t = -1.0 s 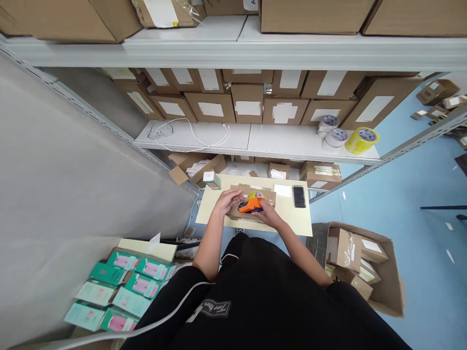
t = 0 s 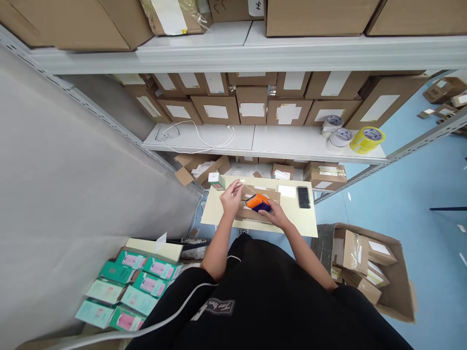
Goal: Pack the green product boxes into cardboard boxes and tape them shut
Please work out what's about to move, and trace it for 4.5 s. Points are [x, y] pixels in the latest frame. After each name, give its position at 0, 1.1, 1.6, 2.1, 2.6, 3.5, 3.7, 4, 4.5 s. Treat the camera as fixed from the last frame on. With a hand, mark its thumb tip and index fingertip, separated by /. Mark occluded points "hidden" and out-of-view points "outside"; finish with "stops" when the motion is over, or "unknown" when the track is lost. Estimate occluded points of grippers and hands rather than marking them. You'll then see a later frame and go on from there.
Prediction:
small brown cardboard box: [257, 206] [257, 206] [257, 206] [257, 206] [255, 203] [258, 201] [258, 200] [259, 198] [259, 196]
orange and blue tape dispenser: [258, 203] [269, 205] [271, 203] [270, 203] [270, 204] [288, 213] [291, 215] [294, 219] [294, 219]
left hand: [242, 186]/[238, 179] [224, 187]/[220, 183] [224, 195]/[219, 194] [233, 198]/[230, 199] [241, 197]/[236, 193] [238, 196]/[235, 192] stops
right hand: [259, 211]/[260, 198] [270, 208]/[278, 209] [270, 204]/[279, 206] [270, 204]/[278, 206] [269, 205]/[278, 203] [285, 214]/[289, 216] [287, 219]/[290, 217] [300, 200]/[307, 198] [306, 195]/[314, 193]

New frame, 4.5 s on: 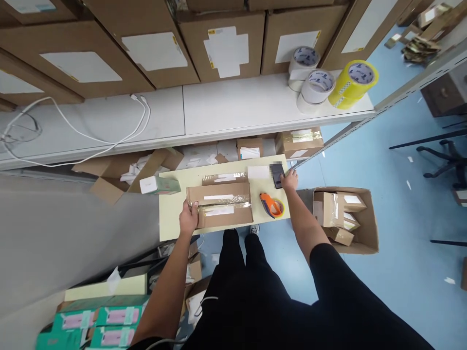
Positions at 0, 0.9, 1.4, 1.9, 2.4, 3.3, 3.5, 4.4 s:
small brown cardboard box: [220, 203] [220, 207] [204, 211] [211, 207] [210, 209] [209, 213] [209, 212] [202, 245]
left hand: [196, 202]/[191, 198] [193, 204]/[194, 201] [164, 212]/[170, 205] [198, 214]/[185, 204] [195, 234]/[175, 211] [201, 235]/[186, 217] [202, 237]/[189, 217] [199, 277]/[202, 274]
right hand: [282, 175]/[290, 170] [241, 206]/[249, 193] [249, 199]/[247, 193] [239, 207]/[242, 196] [242, 223]/[246, 199] [241, 226]/[238, 219] [245, 227]/[238, 218] [226, 242]/[221, 228]

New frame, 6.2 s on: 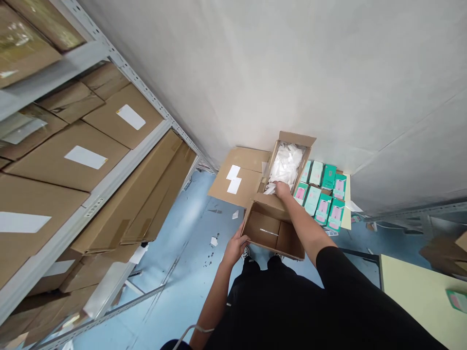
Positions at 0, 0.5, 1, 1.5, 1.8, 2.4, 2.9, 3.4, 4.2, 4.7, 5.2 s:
small brown cardboard box: [273, 228] [263, 224] [263, 227] [338, 287] outside outside outside outside outside outside outside
green product box: [458, 300] [458, 300] [458, 300] [458, 300] [458, 300] [458, 300] [458, 300] outside outside outside outside
small bunch of white packing paper: [271, 188] [270, 182] [260, 228] [325, 280] outside outside outside outside stops
left hand: [247, 242]/[252, 242] [243, 237]/[246, 238] [241, 235]/[244, 236] [288, 267]/[291, 269] [362, 321]/[363, 325] outside [450, 343]/outside outside outside outside [434, 342]/[456, 345]
right hand: [276, 189]/[273, 184] [280, 182]/[279, 179] [271, 228]/[277, 215] [342, 287]/[350, 271] outside outside outside outside outside outside outside

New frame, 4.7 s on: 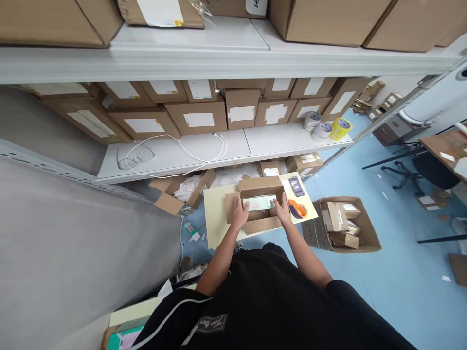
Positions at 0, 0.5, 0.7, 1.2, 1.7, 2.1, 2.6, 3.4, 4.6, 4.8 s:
small brown cardboard box: [260, 206] [263, 202] [266, 200] [286, 225] [295, 279] outside outside outside outside outside
green product box: [260, 203] [266, 204] [266, 204] [279, 223] [282, 263] outside outside outside outside hidden
small bunch of white packing paper: [254, 205] [254, 205] [260, 216] [278, 247] [302, 289] outside outside outside outside hidden
left hand: [247, 202]/[240, 194] [257, 226]/[251, 212] [254, 223]/[252, 220] [276, 250]/[275, 252] [291, 303]/[291, 303] outside outside outside outside outside
right hand: [274, 199]/[280, 191] [275, 208]/[279, 197] [277, 213]/[279, 200] [307, 231]/[301, 214] [307, 260]/[294, 242] outside outside outside outside outside

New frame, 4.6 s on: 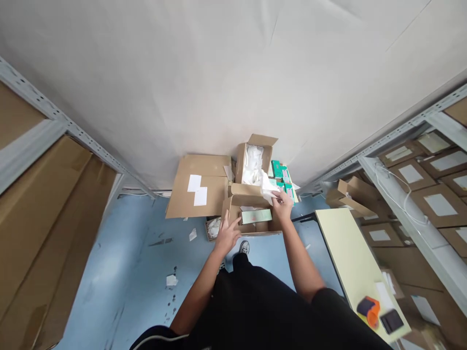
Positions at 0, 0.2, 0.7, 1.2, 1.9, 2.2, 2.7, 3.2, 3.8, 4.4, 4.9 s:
small brown cardboard box: [254, 211] [257, 211] [286, 218] [352, 248] [369, 256] [375, 246] [367, 245] [363, 247] [377, 246] [370, 248] [373, 246]
large bunch of white packing paper: [269, 187] [257, 216] [281, 225] [344, 252] [360, 261] [365, 250] stops
left hand: [240, 235]/[239, 238] [242, 236]/[243, 239] [269, 240]/[269, 241] [328, 258]/[327, 259] [350, 250]/[349, 250] [348, 237]/[351, 237] [352, 221]/[349, 212] [333, 229]/[351, 234] [355, 231]/[352, 230] [358, 232]/[363, 224] [381, 224]/[373, 226]
right hand: [273, 197]/[270, 193] [265, 223]/[264, 217] [301, 233]/[299, 225] [375, 272]/[379, 262] [395, 293]/[407, 293] [381, 266]/[392, 265] [364, 268]/[376, 275] [365, 269]/[363, 279] [401, 284]/[390, 279] [357, 269]/[365, 268] [353, 268]/[364, 268]

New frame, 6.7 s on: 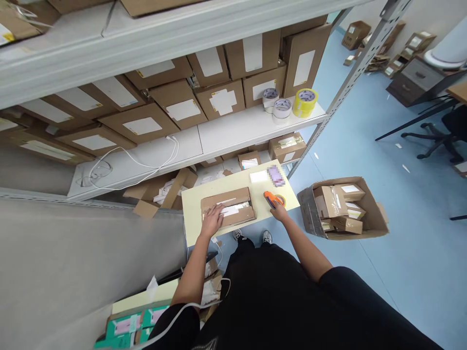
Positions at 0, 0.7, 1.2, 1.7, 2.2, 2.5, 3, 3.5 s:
orange and blue tape dispenser: [273, 200] [273, 196] [244, 202] [242, 205] [241, 207] [239, 204] [251, 198] [252, 201]
left hand: [222, 214]/[225, 206] [224, 216]/[218, 207] [229, 214]/[224, 204] [230, 201]/[234, 200] [229, 202]/[231, 203] [220, 198]/[222, 199] [195, 208]/[197, 208] [200, 212]/[202, 213]
right hand: [271, 210]/[270, 200] [272, 201]/[274, 201] [242, 210]/[246, 205] [242, 214]/[245, 208] [241, 212]/[246, 210] [240, 209]/[246, 207] [252, 201]/[261, 200] [252, 203]/[258, 199]

